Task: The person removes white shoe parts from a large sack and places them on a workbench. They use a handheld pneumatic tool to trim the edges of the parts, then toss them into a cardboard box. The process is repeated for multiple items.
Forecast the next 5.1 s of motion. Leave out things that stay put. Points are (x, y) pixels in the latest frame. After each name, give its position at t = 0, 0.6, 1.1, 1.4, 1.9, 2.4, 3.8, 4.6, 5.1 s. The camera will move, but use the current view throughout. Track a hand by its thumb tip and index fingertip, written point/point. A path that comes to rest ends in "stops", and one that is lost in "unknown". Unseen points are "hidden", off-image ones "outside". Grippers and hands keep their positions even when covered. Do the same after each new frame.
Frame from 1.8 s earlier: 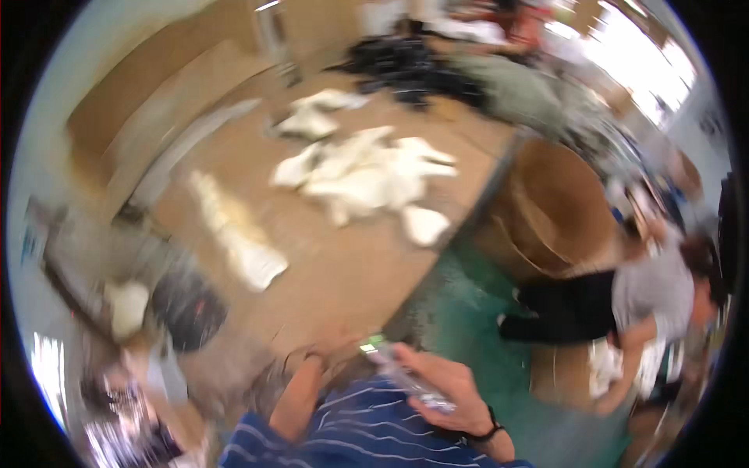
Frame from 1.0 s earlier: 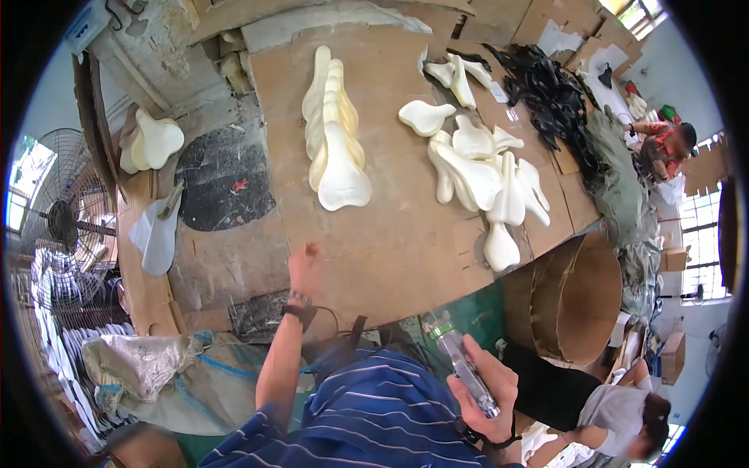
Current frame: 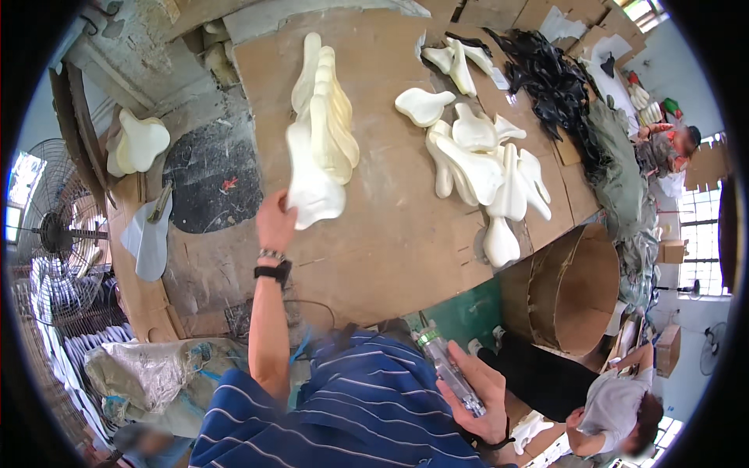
metal pneumatic spray gun: (449, 370) (469, 360) (458, 351) (474, 352) (438, 345) (446, 349) (455, 340) (465, 353) (389, 353)
bunch of white foam saddle pads: (315, 178) (332, 161) (273, 217) (337, 161) (454, 136) (506, 173) stops
small bunch of white foam saddle pads: (329, 96) (329, 96) (329, 96) (329, 96) (329, 96) (329, 96) (321, 131) (262, 167) (320, 115)
left hand: (294, 210)/(285, 195) (309, 186)/(294, 167) (265, 243)/(253, 228) (311, 182)/(298, 158) (426, 159)/(411, 126) (283, 177)/(279, 165) (296, 153)/(292, 139) (252, 189)/(244, 173) (312, 129)/(307, 109)
right hand: (441, 382)/(452, 344) (447, 366)/(466, 325) (442, 354)/(457, 312) (450, 352)/(471, 313) (442, 353)/(458, 314) (434, 347)/(447, 307) (440, 329)/(454, 284) (447, 334)/(464, 293) (439, 343)/(460, 285)

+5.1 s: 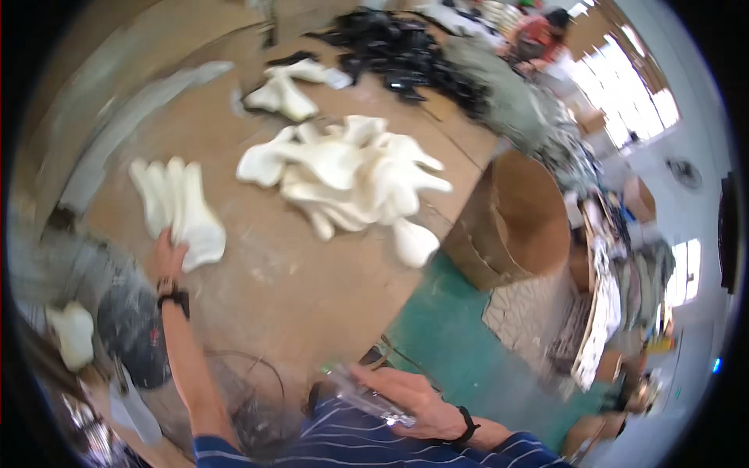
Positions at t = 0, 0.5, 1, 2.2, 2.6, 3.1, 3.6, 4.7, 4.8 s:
metal pneumatic spray gun: (369, 398) (379, 383) (415, 357) hidden hidden (264, 309) (144, 362) stops
small bunch of white foam saddle pads: (190, 220) (340, 140) (340, 140) hidden hidden hidden hidden hidden hidden
left hand: (185, 246)/(172, 227) (254, 204)/(247, 178) (199, 360)/(195, 355) (265, 150)/(254, 130) (299, 318)/(289, 308) (329, 386)/(320, 359) (187, 393)/(179, 388) outside outside
right hand: (376, 409)/(355, 365) (381, 410)/(358, 372) (357, 395)/(348, 359) (321, 325)/(321, 324) (320, 323)/(323, 321) (279, 390)/(277, 344) (361, 386)/(363, 364) outside outside

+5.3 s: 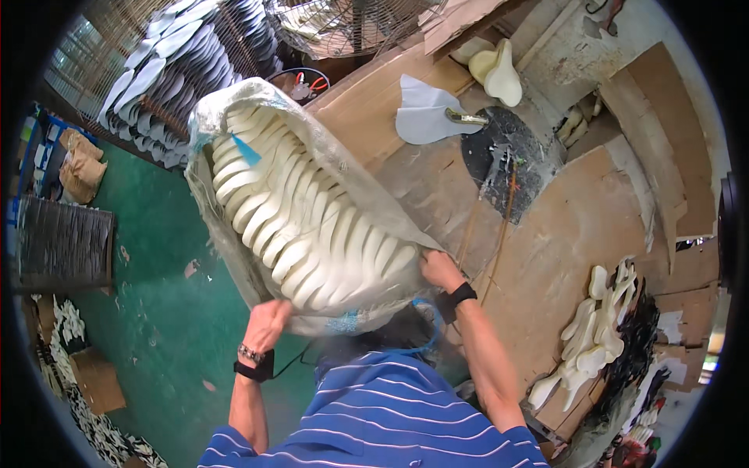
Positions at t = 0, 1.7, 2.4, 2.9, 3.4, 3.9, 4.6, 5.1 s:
large woven sack: (307, 211) (328, 188) (328, 188) (328, 188) (328, 188) (328, 188) (335, 196) (321, 204)
long stack of foam saddle pads: (334, 246) (326, 239) (425, 302) (543, 311) (525, 314) (595, 291) (561, 241) (564, 248)
left hand: (289, 306)/(285, 315) (265, 226)/(278, 213) (311, 358)/(161, 311) (491, 302)/(497, 258) (499, 299)/(500, 264) (603, 272)/(611, 239) (361, 187)/(350, 174) (294, 264)/(282, 249)
right hand: (419, 259)/(421, 253) (372, 259)/(377, 258) (485, 350)/(520, 311) (542, 343)/(562, 328) (512, 337)/(528, 318) (568, 303)/(583, 305) (556, 257)/(574, 261) (475, 275)/(491, 248)

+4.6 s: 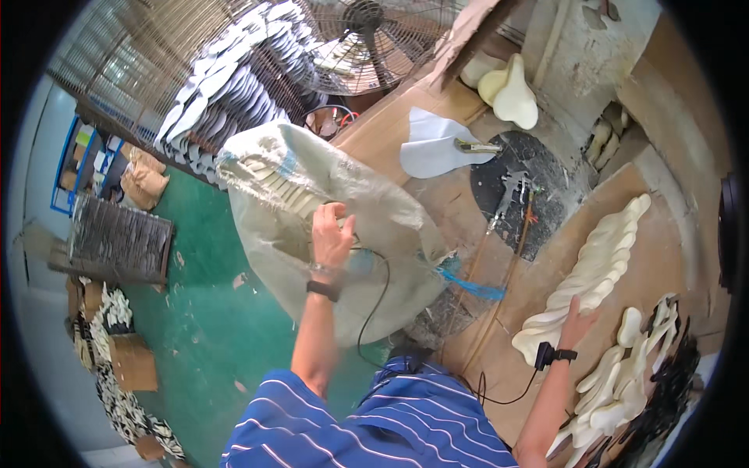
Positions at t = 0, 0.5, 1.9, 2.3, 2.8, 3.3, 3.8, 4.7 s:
long stack of foam saddle pads: (582, 281) (592, 266) stops
short stack of foam saddle pads: (269, 181) (269, 181) (269, 181) (269, 181) (268, 205) (282, 260) (549, 366) (530, 356)
left hand: (354, 220)/(344, 209) (297, 283)/(287, 269) (267, 312)/(268, 302) (282, 299)/(277, 293) (261, 204)/(241, 193) (257, 301)/(243, 260) (520, 334)/(524, 321) (526, 340)/(540, 325)
right hand: (577, 299)/(599, 304) (458, 314)/(476, 287) (397, 350)/(393, 333) (393, 349)/(386, 343) (304, 229)/(310, 236) (317, 287)/(327, 266) (525, 391)/(553, 392) (495, 376)/(523, 385)

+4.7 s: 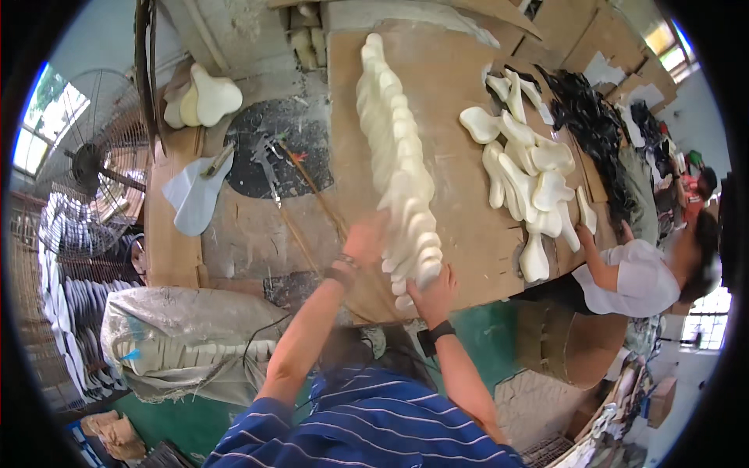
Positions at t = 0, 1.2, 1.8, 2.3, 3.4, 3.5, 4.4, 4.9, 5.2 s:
metal pneumatic spray gun: (264, 161) (262, 258) (544, 427) (521, 466) outside outside outside (506, 467) (520, 467)
short stack of foam saddle pads: (411, 240) (421, 259) stops
white foam saddle pad: hidden (417, 287) (417, 287) (413, 278) (415, 310) (434, 308) (514, 255) stops
white foam saddle pad: hidden hidden hidden hidden hidden hidden (405, 264) (494, 219) (494, 219)
left hand: (392, 235)/(388, 213) (312, 299)/(306, 284) (483, 427)/(486, 418) (394, 303)/(389, 288) (399, 332)/(396, 317) (421, 336)/(417, 316) (391, 294)/(388, 278) (396, 270)/(391, 251) (405, 284)/(398, 267)
right hand: (409, 281)/(439, 260) (414, 347)/(434, 319) (517, 414)/(533, 404) (505, 462)/(520, 438) (493, 466)/(514, 448) (491, 464)/(511, 446) (496, 462)/(516, 441) (488, 459)/(502, 439) (495, 459)/(517, 438)

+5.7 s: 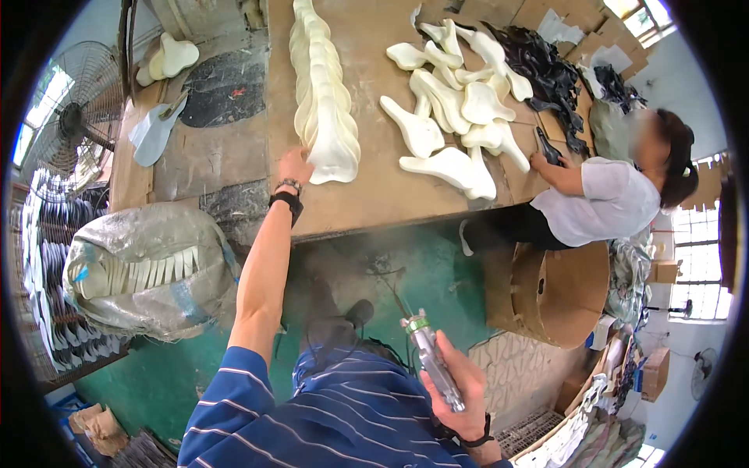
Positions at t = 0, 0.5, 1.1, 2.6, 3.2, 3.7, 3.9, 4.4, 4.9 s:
metal pneumatic spray gun: (433, 360) (424, 330) (411, 285) (426, 203) (418, 191) (402, 185) (410, 167) (398, 160) (418, 151)
white foam saddle pad: (332, 152) (478, 6) hidden hidden hidden hidden hidden hidden hidden
white foam saddle pad: hidden (345, 141) (496, 17) hidden hidden hidden hidden hidden hidden
white foam saddle pad: hidden hidden hidden (317, 107) (453, 7) (442, 6) (437, 5) (437, 5) hidden
white foam saddle pad: hidden hidden hidden hidden (328, 64) (441, 6) (476, 4) hidden hidden
white foam saddle pad: hidden hidden hidden hidden hidden hidden (325, 79) (475, 2) hidden
left hand: (307, 160)/(305, 147) (338, 96)/(337, 80) (343, 74)/(344, 62) (299, 116)/(293, 101) (308, 85)/(309, 72) (361, 44)/(354, 25) (302, 74)/(300, 62) (343, 47)/(338, 32) (352, 60)/(343, 43)
right hand: (424, 375)/(441, 336) (419, 344)/(430, 303) (407, 303)/(418, 255) (418, 220)/(426, 175) (411, 210)/(420, 162) (398, 199)/(405, 159) (398, 181)/(410, 144) (396, 175)/(402, 136) (404, 161)/(417, 132)

